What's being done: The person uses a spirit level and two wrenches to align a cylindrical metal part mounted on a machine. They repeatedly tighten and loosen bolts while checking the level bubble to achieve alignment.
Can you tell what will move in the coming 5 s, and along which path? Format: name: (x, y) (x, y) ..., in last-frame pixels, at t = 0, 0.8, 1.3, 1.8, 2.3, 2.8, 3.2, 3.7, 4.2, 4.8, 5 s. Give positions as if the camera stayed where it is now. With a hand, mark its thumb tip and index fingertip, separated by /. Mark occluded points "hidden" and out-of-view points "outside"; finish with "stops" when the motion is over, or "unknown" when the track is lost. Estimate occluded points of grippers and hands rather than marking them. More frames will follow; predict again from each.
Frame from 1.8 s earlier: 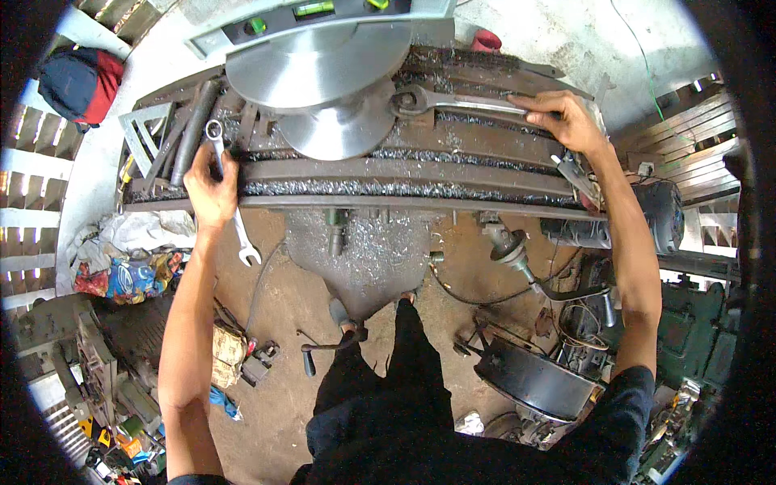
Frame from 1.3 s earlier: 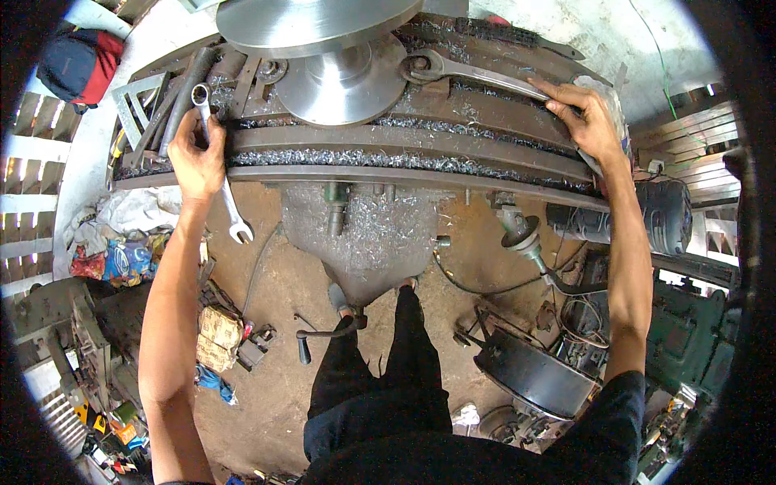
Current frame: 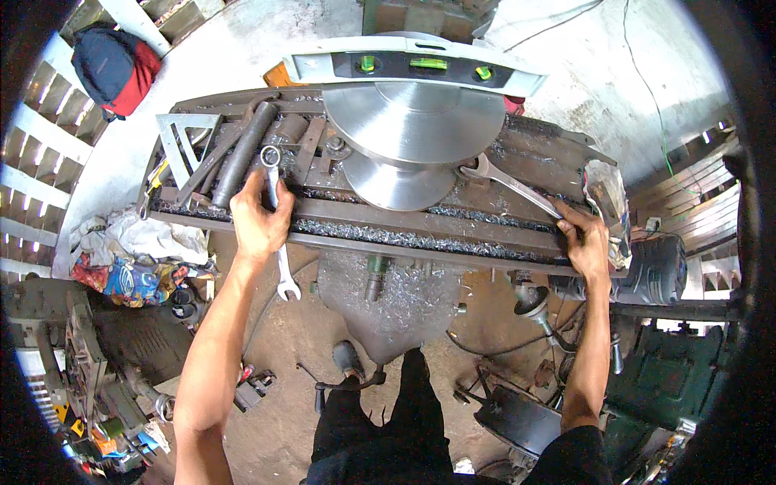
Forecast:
silver spirit level with green vials: (424, 65) (424, 65) (424, 65) (425, 34) (446, 21) (301, 144) (237, 233) (381, 45) (398, 62) (416, 66) (416, 66)
long steel combination wrench: (524, 190) (515, 210) (524, 225) stops
shorter shiny combination wrench: (279, 227) (282, 226) (286, 226) (289, 224) (290, 225) (253, 203) (210, 302) (253, 313) (259, 318) (259, 248) (271, 225)
left hand: (281, 181)/(273, 184) (286, 181)/(277, 189) (287, 184)/(280, 183) (291, 181)/(282, 183) (294, 182)/(284, 181) (259, 174)/(257, 167) (191, 246)/(222, 233) (262, 262)/(269, 254) (267, 270)/(275, 267) (263, 193)/(270, 194) (278, 173)/(278, 174)
right hand: (562, 222)/(555, 199) (548, 256)/(550, 234) (568, 218)/(574, 182) (450, 39)/(440, 7) (468, 31)/(442, 27) (333, 173)/(338, 123) (257, 267)/(260, 220) (420, 58)/(407, 25) (429, 71)/(415, 40) (578, 155)/(587, 100) (548, 139)/(550, 84)

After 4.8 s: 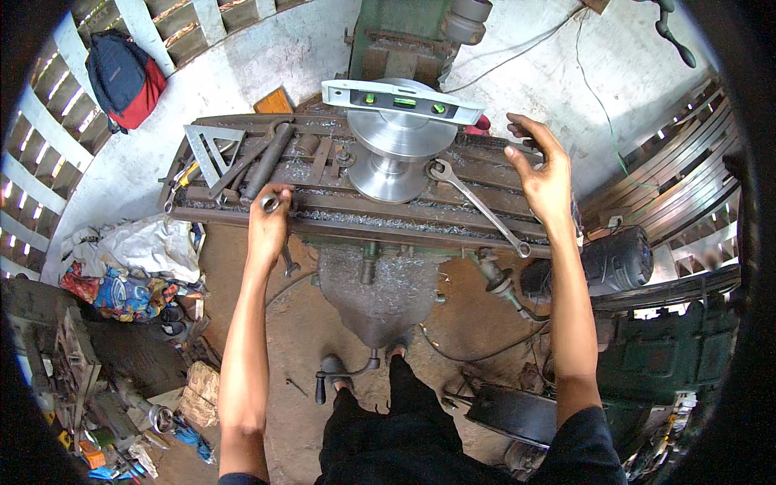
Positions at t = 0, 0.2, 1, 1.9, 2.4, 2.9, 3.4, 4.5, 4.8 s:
silver spirit level with green vials: (404, 102) (404, 102) (376, 141) (364, 135) (385, 104) (402, 96) stops
shorter shiny combination wrench: (280, 234) (287, 220) (289, 226) stops
right hand: (507, 149)/(509, 113) (486, 141)/(484, 107) (415, 136)/(397, 110) (412, 128)/(388, 108) (417, 114)/(405, 93) (426, 106)/(411, 85) (424, 106)/(409, 76) (505, 242)/(513, 223) (504, 241)/(510, 226)

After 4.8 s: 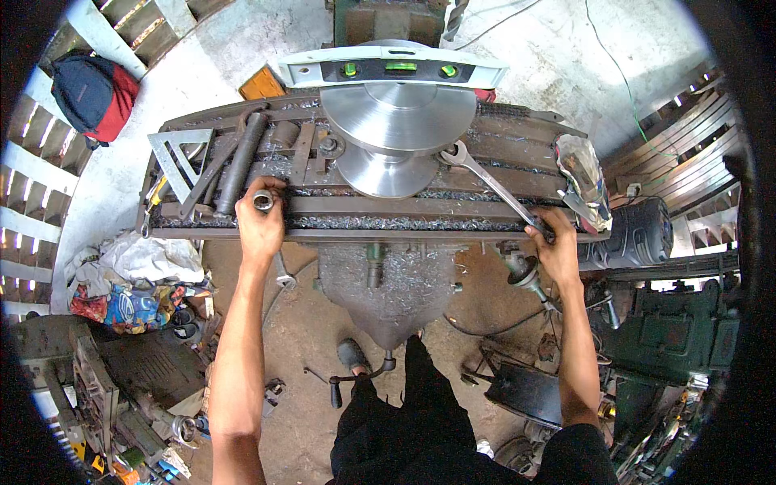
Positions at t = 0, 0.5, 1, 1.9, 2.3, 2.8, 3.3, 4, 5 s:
left hand: (274, 199)/(279, 184) (274, 197)/(280, 186) (271, 199)/(278, 185) (268, 198)/(274, 188) (270, 194)/(276, 185) (271, 197)/(279, 186) (281, 197)/(288, 187) (295, 200)/(298, 190) (284, 198)/(288, 189)
right hand: (529, 230)/(535, 212) (529, 229)/(536, 214) (540, 220)/(537, 198) (538, 208)/(530, 184) (534, 217)/(528, 193) (537, 219)/(532, 196) (535, 230)/(534, 206) (519, 252)/(524, 232) (534, 247)/(543, 229)

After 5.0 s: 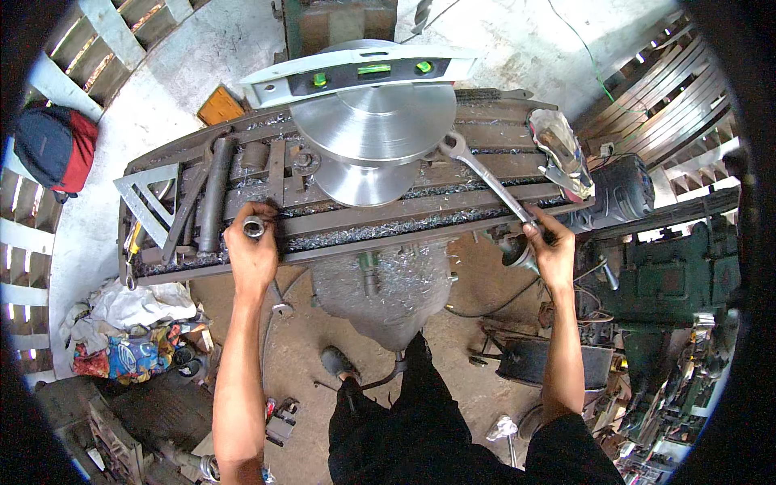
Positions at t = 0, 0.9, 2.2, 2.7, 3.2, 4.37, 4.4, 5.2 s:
long steel combination wrench: (492, 183) (500, 158) (511, 162) stops
shorter shiny combination wrench: (268, 266) (253, 278) (259, 279) (264, 272) (268, 267) (271, 267) (272, 266) (262, 271)
left hand: (266, 223)/(268, 213) (235, 243)/(240, 240) (245, 247)/(251, 230) (259, 234)/(266, 222) (269, 224)/(272, 215) (272, 223)/(276, 213) (272, 223)/(276, 213) (259, 238)/(270, 231)
right hand: (524, 227)/(530, 208) (539, 210)/(536, 193) (549, 191)/(550, 181) (391, 81)/(360, 26) (389, 81)/(370, 48) (390, 86)/(368, 48) (390, 81)/(366, 42) (360, 385)/(355, 360)

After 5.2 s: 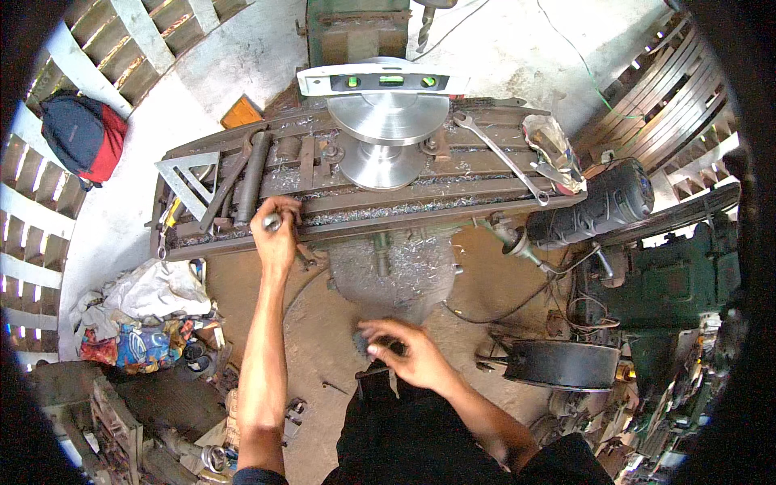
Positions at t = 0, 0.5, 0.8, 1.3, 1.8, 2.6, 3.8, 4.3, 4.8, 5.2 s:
shorter shiny combination wrench: (290, 242) (351, 326) (372, 275) (333, 272) (308, 219) (314, 201) (315, 209) (314, 212) (326, 218) (351, 209)
left hand: (289, 215)/(299, 209) (332, 282)/(335, 269) (328, 239)/(317, 219) (334, 219)/(332, 190) (326, 176)/(328, 153) (335, 165)/(336, 150) (331, 167)/(334, 152) (318, 162)/(332, 148) (316, 165)/(326, 152) (327, 166)/(329, 150)
right hand: (370, 350)/(367, 326) (376, 346)/(373, 345) (406, 304)/(400, 305) (328, 309)/(336, 289) (290, 242)/(315, 215) (294, 229)/(318, 206) (291, 245)/(319, 209) (301, 240)/(330, 199) (318, 250)/(332, 209) (349, 240)/(352, 203)

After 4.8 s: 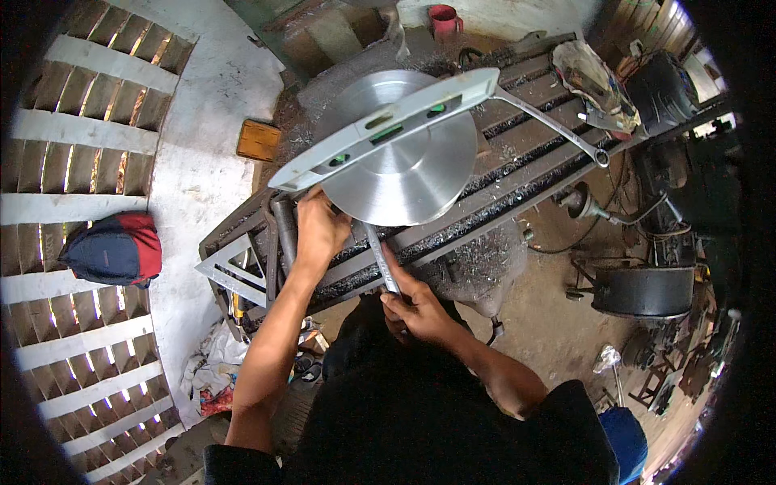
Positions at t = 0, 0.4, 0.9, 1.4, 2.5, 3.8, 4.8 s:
shorter shiny combination wrench: (381, 262) (402, 244) (406, 242) (407, 245) (404, 245) (438, 197) (416, 192)
right hand: (385, 299)/(383, 249) (412, 284)/(400, 236) (426, 280)/(433, 255) (442, 268)/(451, 257) (491, 268)/(471, 263) (522, 158)/(518, 160) (439, 210)/(467, 192)

